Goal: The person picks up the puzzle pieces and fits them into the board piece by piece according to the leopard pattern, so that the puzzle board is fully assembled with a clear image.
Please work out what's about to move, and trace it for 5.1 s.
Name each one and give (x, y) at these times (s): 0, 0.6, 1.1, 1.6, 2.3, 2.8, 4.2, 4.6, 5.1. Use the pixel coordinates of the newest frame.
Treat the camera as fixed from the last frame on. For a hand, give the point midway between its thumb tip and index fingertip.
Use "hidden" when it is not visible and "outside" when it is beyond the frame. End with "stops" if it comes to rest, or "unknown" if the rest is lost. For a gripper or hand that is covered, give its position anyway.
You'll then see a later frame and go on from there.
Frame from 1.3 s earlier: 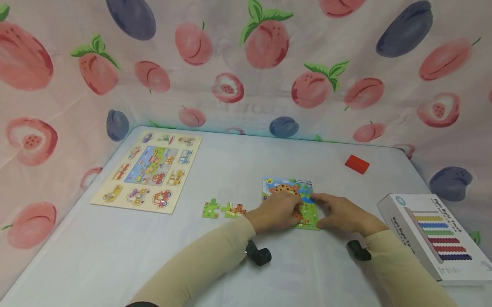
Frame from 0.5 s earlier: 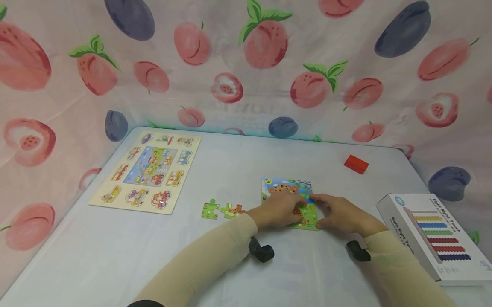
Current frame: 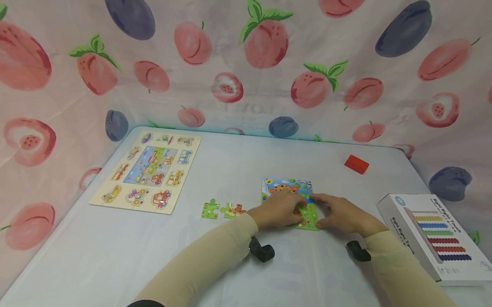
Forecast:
green jigsaw piece with leopard body: (234, 211) (234, 211) (234, 211) (234, 211) (234, 210) (234, 210) (257, 207) (264, 210) (274, 213)
left hand: (306, 212) (290, 206) (266, 203) (244, 205) (232, 207) (229, 208) (251, 205) (259, 208) (269, 211)

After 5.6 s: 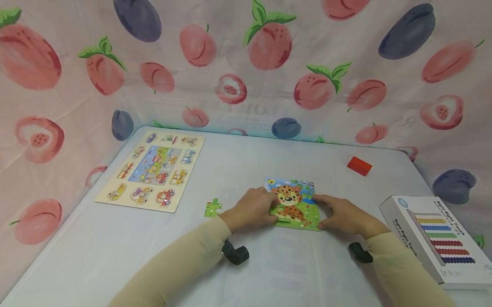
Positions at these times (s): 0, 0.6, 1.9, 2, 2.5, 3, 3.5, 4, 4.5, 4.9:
left hand: (278, 212) (284, 213) (289, 212) (288, 213) (289, 213) (281, 206) (257, 199) (235, 199) (225, 204) (224, 206)

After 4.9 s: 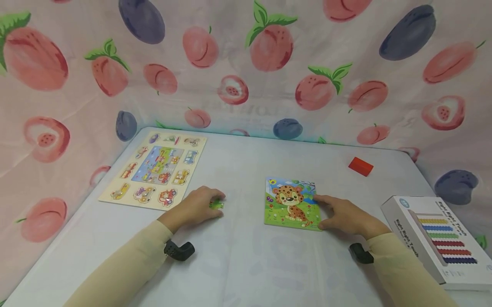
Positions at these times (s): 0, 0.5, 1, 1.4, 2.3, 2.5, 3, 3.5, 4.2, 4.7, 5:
green grass corner jigsaw piece: (216, 205) (216, 205) (215, 205) (215, 205) (216, 207) (218, 207) (226, 207) (232, 207) (251, 208) (266, 210) (271, 210)
left hand: (226, 206) (225, 207) (223, 206) (222, 206) (223, 207) (225, 207) (233, 208) (239, 208) (258, 209) (273, 211) (277, 210)

